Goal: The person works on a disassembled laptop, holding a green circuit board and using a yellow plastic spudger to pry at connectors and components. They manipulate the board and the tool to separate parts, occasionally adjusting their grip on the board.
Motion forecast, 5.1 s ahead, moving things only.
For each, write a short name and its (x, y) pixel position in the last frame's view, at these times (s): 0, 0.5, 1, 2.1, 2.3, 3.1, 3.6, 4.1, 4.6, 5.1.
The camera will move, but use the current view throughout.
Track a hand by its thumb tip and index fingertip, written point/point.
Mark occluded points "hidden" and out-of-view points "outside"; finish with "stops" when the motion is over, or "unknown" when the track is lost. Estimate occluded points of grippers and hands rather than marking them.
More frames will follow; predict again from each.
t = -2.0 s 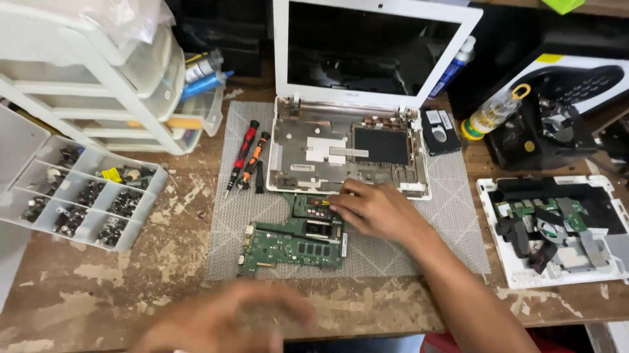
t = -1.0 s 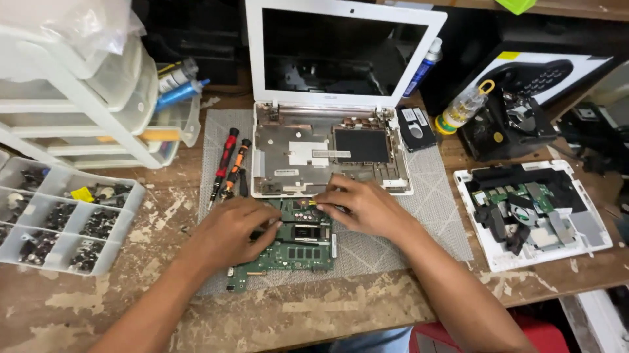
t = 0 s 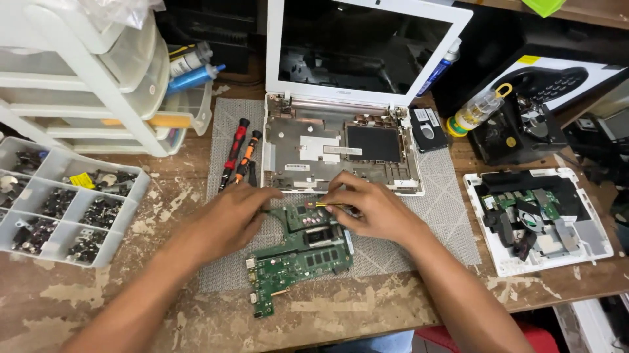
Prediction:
green laptop motherboard: (301, 251) (317, 252) (313, 239) (310, 234) (309, 237) (310, 236) (310, 235) stops
small yellow-handled brush: (326, 205) (342, 198) (337, 189) (348, 187) (344, 190) (339, 189) (342, 185) (345, 187) (340, 189) (353, 188)
left hand: (259, 217)/(278, 198) (296, 211)/(300, 161) (300, 194)/(313, 187) (297, 184)/(315, 190) (298, 183)/(317, 189) (292, 175)/(315, 190) (303, 223)/(318, 184) (301, 211)/(318, 182) (299, 199)/(315, 180) (297, 192)/(313, 183)
right hand: (332, 212)/(325, 208) (337, 206)/(327, 205) (338, 186)/(340, 188) (340, 189)/(348, 190) (330, 193)/(338, 193) (323, 190)/(331, 192) (328, 187)/(336, 190) (331, 191)/(340, 194) (327, 196)/(337, 201) (322, 201)/(333, 204)

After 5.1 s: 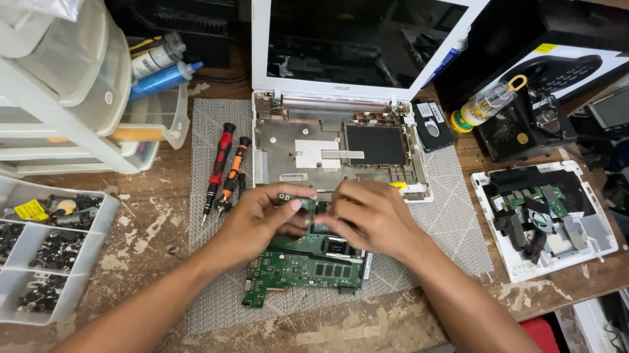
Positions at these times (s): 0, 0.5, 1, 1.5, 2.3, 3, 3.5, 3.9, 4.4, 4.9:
small yellow-handled brush: (359, 200) (357, 202) (353, 200) (364, 192) (355, 198) (351, 202) (366, 199) (367, 219) (377, 218) (371, 216)
left hand: (295, 207)/(311, 194) (297, 212)/(308, 199) (300, 223)/(313, 205) (301, 219)/(313, 202) (295, 216)/(310, 195) (296, 212)/(315, 195) (296, 215)/(314, 198) (309, 239)/(310, 198) (301, 236)/(309, 196) (300, 234)/(310, 194)
right hand: (324, 217)/(337, 219) (342, 207)/(356, 207) (329, 216)/(343, 216) (340, 212)/(354, 209) (329, 215)/(345, 214) (323, 222)/(338, 218) (340, 217)/(355, 212) (355, 241)/(354, 233) (370, 233)/(356, 228) (375, 221)/(360, 218)

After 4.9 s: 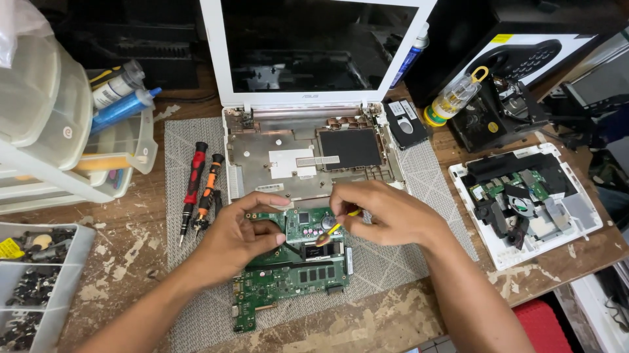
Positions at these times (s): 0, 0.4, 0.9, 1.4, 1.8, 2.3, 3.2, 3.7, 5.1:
small yellow-handled brush: (346, 219) (331, 227) (321, 224) (338, 201) (342, 210) (344, 225) (343, 216) (338, 206) (355, 204)
left hand: (279, 244)/(286, 203) (278, 246)/(287, 207) (277, 246)/(285, 209) (276, 252)/(284, 209) (279, 254)/(285, 206) (281, 252)/(285, 209) (283, 251)/(285, 211) (281, 242)/(286, 208) (270, 232)/(281, 206)
right hand: (350, 224)/(336, 222) (336, 229)/(329, 233) (322, 232)/(318, 234) (324, 217)/(323, 207) (316, 237)/(316, 219) (332, 242)/(324, 240) (328, 240)/(321, 219) (319, 237)/(315, 204) (336, 215)/(332, 210)

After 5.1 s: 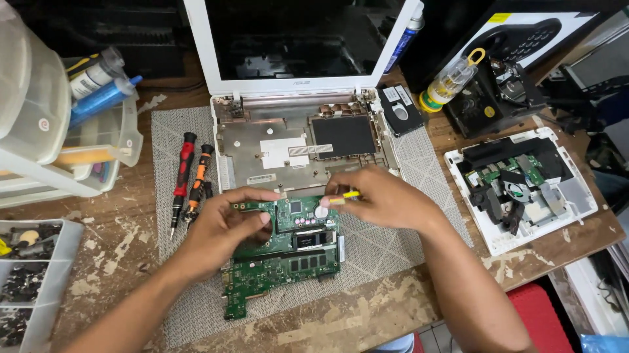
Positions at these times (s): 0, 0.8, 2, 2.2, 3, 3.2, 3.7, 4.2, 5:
green laptop motherboard: (282, 248) (279, 232) (250, 183) (248, 184) (228, 181) stops
small yellow-handled brush: (349, 195) (370, 178) (342, 188) (335, 198) (293, 206) (298, 205) (289, 214) (288, 211) (280, 219)
left hand: (264, 224)/(275, 198) (217, 207)/(264, 208) (263, 224)/(262, 205) (262, 213)/(261, 203) (236, 197)/(249, 207) (240, 202)/(253, 213) (239, 192)/(252, 213) (224, 177)/(236, 200) (225, 184)/(242, 209)
right hand: (330, 207)/(327, 201) (332, 183)/(337, 197) (312, 195)/(305, 167) (304, 220)/(295, 173) (304, 207)/(290, 205) (305, 205)/(293, 203) (298, 217)/(297, 219) (296, 214)/(296, 219) (288, 223)/(290, 227)

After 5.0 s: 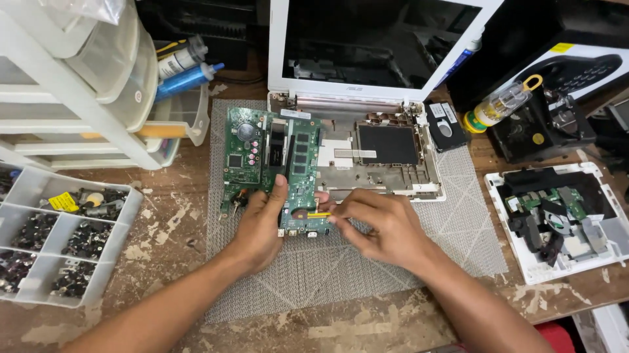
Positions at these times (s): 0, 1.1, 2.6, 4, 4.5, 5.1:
small yellow-handled brush: (325, 215) (319, 215) (314, 220) (330, 222) (327, 226) (338, 228)
left hand: (278, 173)/(282, 201) (279, 168)/(292, 196) (273, 172)/(307, 169) (257, 171)/(306, 174) (261, 174)/(309, 177) (280, 168)/(299, 187)
right hand: (333, 219)/(334, 224) (329, 225)/(329, 227) (320, 225)/(322, 226) (341, 224)/(342, 225) (338, 230)/(338, 228) (348, 227)/(344, 226)

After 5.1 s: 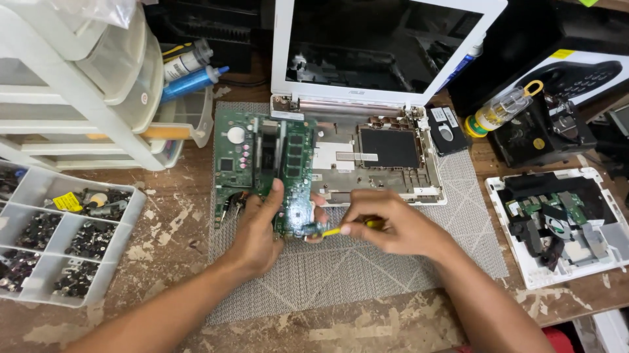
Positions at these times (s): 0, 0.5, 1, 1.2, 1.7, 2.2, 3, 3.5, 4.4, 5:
green laptop motherboard: (267, 174) (261, 170) (264, 172) (260, 171) (260, 169) (266, 169) (280, 171) (282, 170) (282, 174) (277, 175)
small yellow-handled brush: (339, 230) (345, 219) (335, 230) (335, 231) (331, 227) (329, 234) (307, 237) (310, 234) (328, 229) (349, 231)
left hand: (282, 170)/(300, 189) (280, 173)/(280, 192) (287, 171)/(286, 197) (274, 182)/(284, 196) (281, 172)/(285, 193) (274, 177)/(298, 194) (278, 180)/(317, 179) (275, 178)/(316, 175) (271, 177)/(316, 181) (293, 180)/(311, 193)
right hand: (349, 229)/(345, 228) (350, 221)/(350, 223) (342, 233)/(344, 233) (343, 232)/(347, 234) (340, 230)/(346, 232) (337, 236)/(340, 237) (316, 238)/(321, 242) (317, 238)/(325, 238) (334, 236)/(342, 236) (358, 237)/(366, 234)

